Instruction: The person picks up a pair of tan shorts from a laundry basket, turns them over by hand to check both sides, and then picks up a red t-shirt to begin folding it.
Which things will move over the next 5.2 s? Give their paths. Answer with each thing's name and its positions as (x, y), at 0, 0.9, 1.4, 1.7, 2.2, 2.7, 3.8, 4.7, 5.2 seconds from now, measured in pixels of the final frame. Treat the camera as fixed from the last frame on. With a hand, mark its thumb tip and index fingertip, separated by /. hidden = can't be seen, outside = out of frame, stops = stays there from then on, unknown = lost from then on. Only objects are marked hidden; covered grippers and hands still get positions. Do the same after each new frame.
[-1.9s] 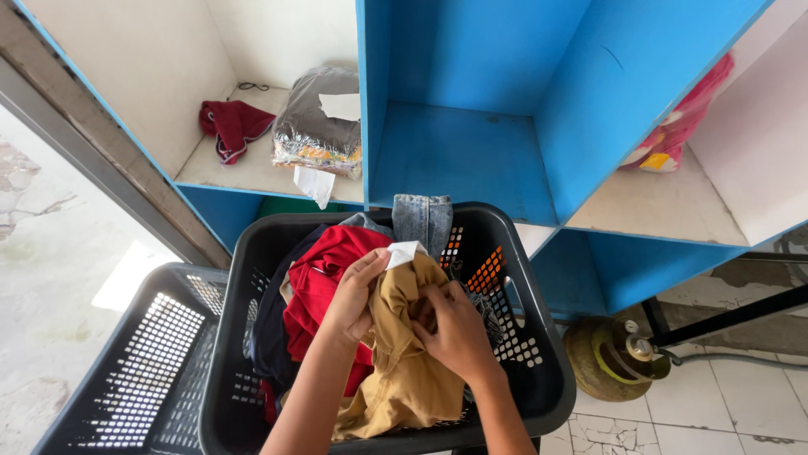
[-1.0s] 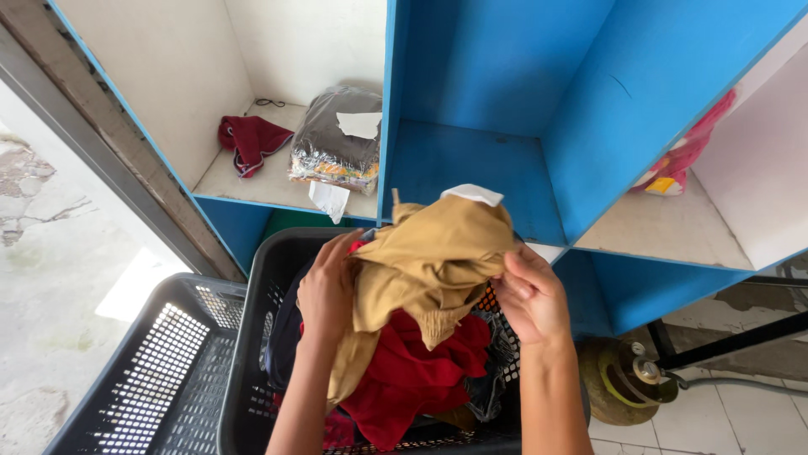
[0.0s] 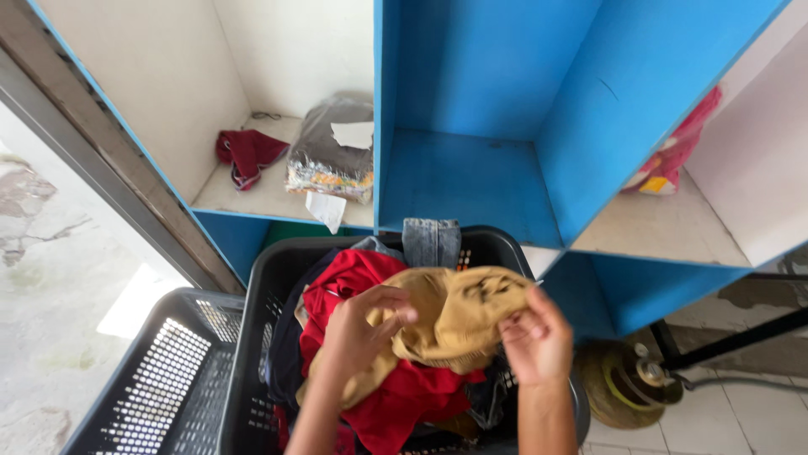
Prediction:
tan shorts with elastic waistband: (436, 321) (372, 322) (391, 319) (377, 327) (379, 320) (430, 289) (371, 271) (381, 277) (375, 275)
left hand: (415, 319)/(403, 296) (399, 279)/(401, 280) (415, 306)/(406, 291) (435, 305)/(428, 289) (446, 316)/(435, 290) (378, 295)/(382, 269) (398, 294)/(411, 305) (419, 317)/(421, 311) (424, 324)/(422, 298)
right hand: (539, 288)/(536, 300) (413, 306)/(427, 279) (458, 310)/(469, 298) (443, 315)/(452, 306) (449, 311)/(453, 303) (565, 254)/(574, 263) (437, 347)/(440, 339) (471, 296)/(458, 301) (447, 316)/(456, 309)

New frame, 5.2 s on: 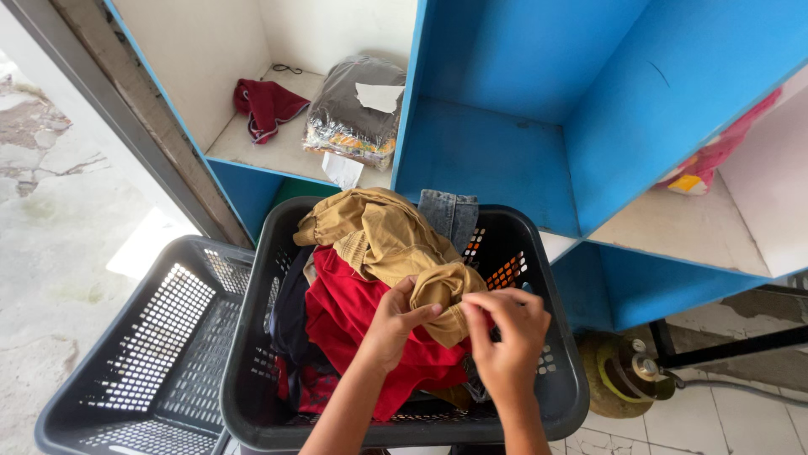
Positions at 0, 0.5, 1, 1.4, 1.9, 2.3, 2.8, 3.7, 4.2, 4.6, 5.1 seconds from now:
tan shorts with elastic waistband: (394, 253) (394, 251) (407, 258) (412, 264) (402, 266) (397, 263) (405, 264) (400, 260) (395, 258) (395, 260) (416, 276)
left hand: (439, 308)/(438, 281) (449, 345)/(447, 279) (403, 288)/(406, 278) (467, 346)/(437, 296) (422, 296)/(440, 296) (445, 292)/(447, 305) (427, 293)/(454, 296) (472, 365)/(450, 280) (469, 355)/(442, 281) (472, 362)/(449, 286) (433, 330)/(442, 299)
right hand: (466, 302)/(475, 297) (457, 310)/(459, 304) (568, 298)/(565, 290) (525, 309)/(522, 305) (499, 299)/(496, 303) (480, 312)/(473, 314) (508, 291)/(491, 294) (462, 338)/(487, 292) (465, 333)/(476, 309) (469, 328)/(481, 313) (574, 327)/(587, 332)

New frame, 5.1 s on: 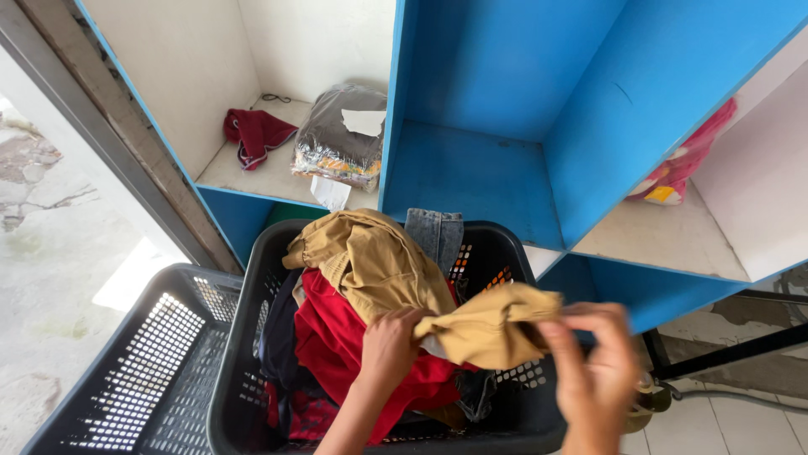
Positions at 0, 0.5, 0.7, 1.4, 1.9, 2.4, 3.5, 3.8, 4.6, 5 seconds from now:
tan shorts with elastic waistband: (398, 281) (416, 295) (400, 282) (383, 295) (481, 315) (424, 322) (460, 299) (437, 272) (400, 254) (402, 289)
left hand: (419, 334)/(426, 304) (387, 315)/(379, 286) (375, 315)/(354, 295) (408, 359)/(403, 280) (412, 332)/(408, 312) (428, 262)/(414, 260) (438, 277)/(443, 249) (362, 221)/(375, 195) (328, 260)/(324, 218) (336, 323)/(345, 285)
right hand: (549, 323)/(561, 326) (647, 324)/(656, 333) (683, 336)/(706, 343) (421, 356)/(416, 325) (557, 251)/(549, 237) (433, 336)/(460, 283) (491, 292)/(513, 254) (507, 258)/(515, 226) (467, 281)/(443, 251) (456, 349)/(445, 319)

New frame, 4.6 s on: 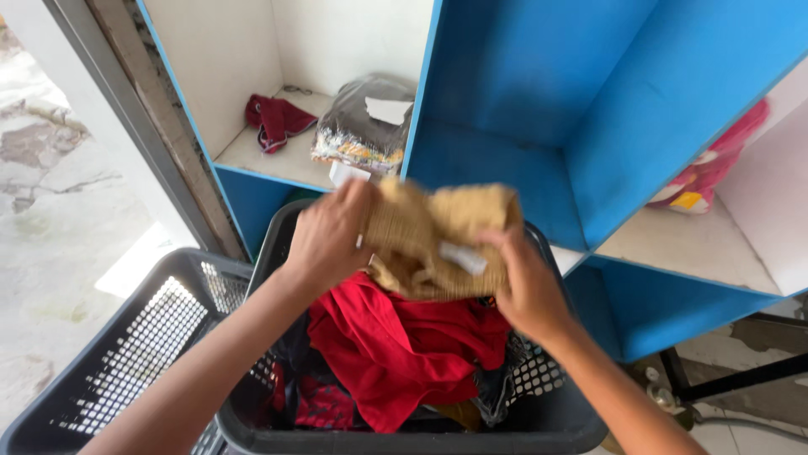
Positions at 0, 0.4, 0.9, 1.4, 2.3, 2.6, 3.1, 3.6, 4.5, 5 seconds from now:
tan shorts with elastic waistband: (439, 240) (432, 281) (427, 276) (428, 278) (464, 271) (510, 157) (460, 261) (460, 245) (460, 297) (473, 309)
left hand: (367, 242)/(367, 198) (365, 309)/(377, 272) (384, 335)/(384, 303) (379, 270)/(369, 267) (455, 229)/(447, 209) (433, 107)/(477, 57) (436, 224)/(450, 240) (469, 244)/(461, 217) (446, 263)/(461, 261) (448, 269)/(439, 227)
right hand: (504, 273)/(484, 239) (483, 347)/(473, 314) (496, 301)/(497, 264) (425, 449)/(418, 413) (486, 274)/(518, 211) (595, 153)/(618, 102) (491, 258)/(494, 264) (500, 267)/(499, 258) (503, 302)/(518, 248) (496, 294)/(487, 308)

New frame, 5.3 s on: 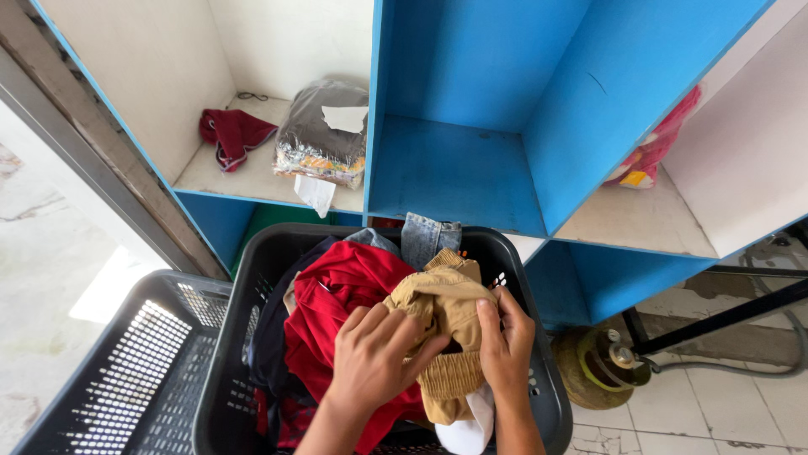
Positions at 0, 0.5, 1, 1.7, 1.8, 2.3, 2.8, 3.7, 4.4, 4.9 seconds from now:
tan shorts with elastic waistband: (444, 329) (460, 333) (424, 336) (463, 338) (446, 344) (410, 346) (435, 309) (431, 302) (411, 323) (520, 280)
left hand: (437, 335)/(416, 325) (417, 315)/(409, 314) (376, 282)/(395, 277) (421, 302)/(436, 301) (404, 297)/(429, 292) (400, 285)/(392, 284) (461, 323)/(414, 316) (386, 281)/(404, 274) (403, 291)/(414, 287) (374, 291)/(375, 279)
right hand: (483, 303)/(474, 316) (473, 310)/(502, 320) (436, 315)/(449, 290) (523, 276)/(511, 295) (498, 274)/(495, 288) (418, 337)/(443, 325) (493, 298)/(494, 304) (453, 356)/(442, 342) (442, 328)/(448, 315) (614, 287)/(598, 292)

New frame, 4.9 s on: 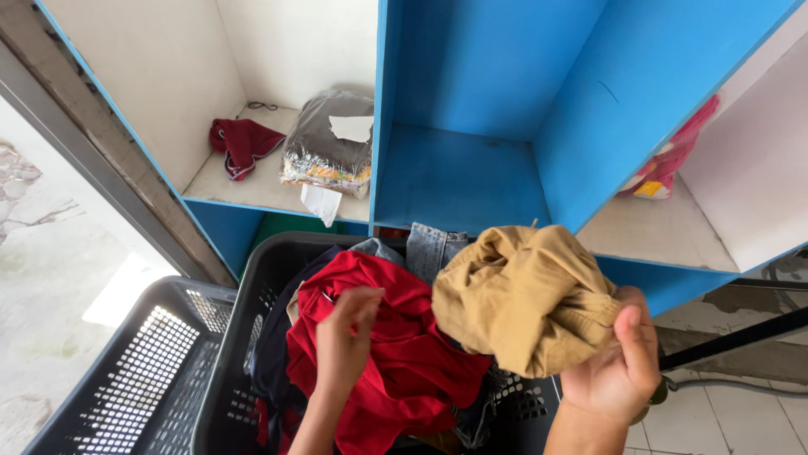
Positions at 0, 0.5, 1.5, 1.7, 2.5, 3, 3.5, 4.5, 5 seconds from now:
tan shorts with elastic waistband: (528, 298) (457, 345) (367, 308) (373, 313) (393, 333) (397, 355) (386, 353) (383, 311) (361, 306)
left hand: (378, 304)/(380, 292) (441, 321)/(441, 337) (440, 364)/(396, 266) (397, 328)/(385, 264) (425, 320)/(424, 312) (426, 303)/(428, 309) (402, 246)/(408, 252) (370, 352)/(364, 250) (375, 287)/(386, 290)
right hand: (625, 309)/(609, 314) (462, 345)/(480, 352) (431, 311)/(438, 301) (446, 309)/(455, 302) (468, 337)/(478, 333) (443, 345)/(446, 338) (438, 318)/(433, 312) (454, 303)/(453, 306) (441, 300)/(446, 301)

